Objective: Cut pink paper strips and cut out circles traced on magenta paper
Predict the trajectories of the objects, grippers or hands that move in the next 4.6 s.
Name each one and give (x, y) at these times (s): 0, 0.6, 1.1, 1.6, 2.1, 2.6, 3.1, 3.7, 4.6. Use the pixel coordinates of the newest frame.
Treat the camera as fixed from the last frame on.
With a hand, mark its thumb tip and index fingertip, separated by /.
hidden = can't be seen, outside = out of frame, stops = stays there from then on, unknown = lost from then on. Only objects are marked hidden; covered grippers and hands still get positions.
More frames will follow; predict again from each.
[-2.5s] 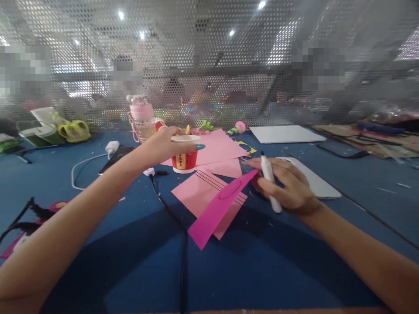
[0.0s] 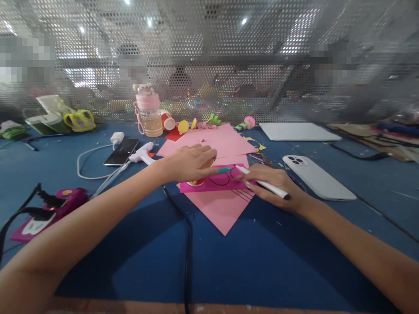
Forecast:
red and white paper cup: (198, 174) (197, 177) (198, 181) (197, 182) (196, 182) (196, 182) (196, 182) (196, 180) (201, 174)
white marker pen: (264, 183) (251, 197) (217, 200) (210, 202) (222, 197) (227, 186) (233, 169) (232, 164) (234, 168)
left hand: (220, 171)/(211, 167) (216, 169)/(216, 168) (217, 170)/(217, 169) (218, 170)/(216, 169) (220, 170)/(219, 167) (217, 166)/(225, 159) (221, 165)/(227, 155) (221, 163)/(226, 151) (221, 161)/(226, 148)
right hand: (250, 185)/(240, 186) (227, 193)/(227, 192) (197, 196)/(197, 200) (195, 195)/(201, 202) (203, 194)/(212, 201) (208, 189)/(217, 191) (216, 174)/(225, 177) (217, 165)/(226, 168) (225, 173)/(228, 172)

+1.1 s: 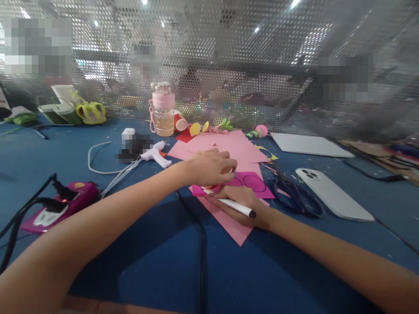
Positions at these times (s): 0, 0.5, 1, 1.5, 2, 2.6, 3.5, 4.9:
red and white paper cup: (211, 184) (211, 185) (210, 185) (210, 185) (210, 185) (212, 183) (218, 177) (208, 187)
white marker pen: (233, 206) (226, 207) (240, 203) (245, 193) (251, 175) (252, 170) (253, 174) (212, 211)
left hand: (235, 175)/(232, 174) (235, 175)/(231, 174) (238, 175)/(234, 172) (236, 171)/(241, 164) (242, 170)/(244, 160) (242, 168)/(245, 156) (242, 166)/(244, 153) (240, 173)/(239, 161)
right hand: (212, 200)/(211, 204) (211, 198)/(215, 206) (219, 198)/(227, 206) (225, 194)/(232, 197) (234, 178)/(241, 182) (237, 169)/(243, 173) (243, 179)/(246, 178) (205, 202)/(204, 207)

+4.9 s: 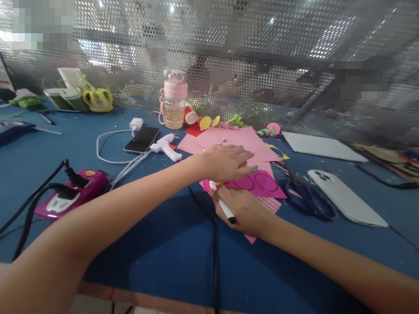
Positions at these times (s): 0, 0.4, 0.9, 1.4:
white marker pen: (224, 206) (243, 213) (261, 192) (260, 174)
right hand: (217, 197)/(215, 201) (233, 201)/(235, 214) (248, 187)/(257, 195) (254, 169)/(259, 175)

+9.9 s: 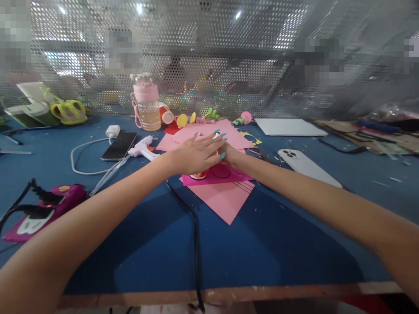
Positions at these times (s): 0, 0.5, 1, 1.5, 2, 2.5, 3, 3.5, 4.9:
red and white paper cup: (198, 174) (202, 171) (207, 163) (193, 123) (188, 122) (194, 124) stops
white marker pen: hidden (235, 145) (251, 150) (254, 149) (256, 148) (271, 145) (269, 141) (252, 148) (252, 133)
black marker cap: hidden hidden hidden hidden hidden hidden (195, 149) (207, 152) (233, 127)
left hand: (220, 157)/(225, 144) (221, 156)/(228, 140) (220, 165)/(222, 137) (193, 131)/(192, 108) (174, 152)/(180, 135) (177, 156)/(181, 153) (196, 153)/(196, 151) (208, 154)/(208, 151) (206, 183)/(203, 145)

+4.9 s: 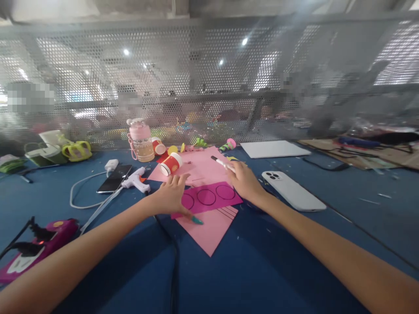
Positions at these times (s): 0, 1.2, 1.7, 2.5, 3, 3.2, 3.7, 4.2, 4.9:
magenta paper strip with traced circles: (206, 197) (194, 168) (183, 144) (194, 158) (194, 159) (193, 160) (196, 171) (196, 172) (196, 182)
large blue-handled scissors: (268, 189) (254, 157) (239, 179) (237, 182) (236, 182) (236, 182) (235, 186) (233, 186) (226, 196)
left hand: (194, 213)/(190, 175) (189, 176)/(186, 167) (176, 158)/(176, 149) (180, 171)/(183, 142) (180, 172)/(185, 148) (179, 171)/(183, 150) (181, 175)/(188, 165) (182, 177)/(189, 171) (192, 158)/(198, 162)
right hand: (227, 169)/(225, 166) (241, 161)/(247, 166) (235, 174)/(226, 184) (226, 178)/(223, 188) unknown

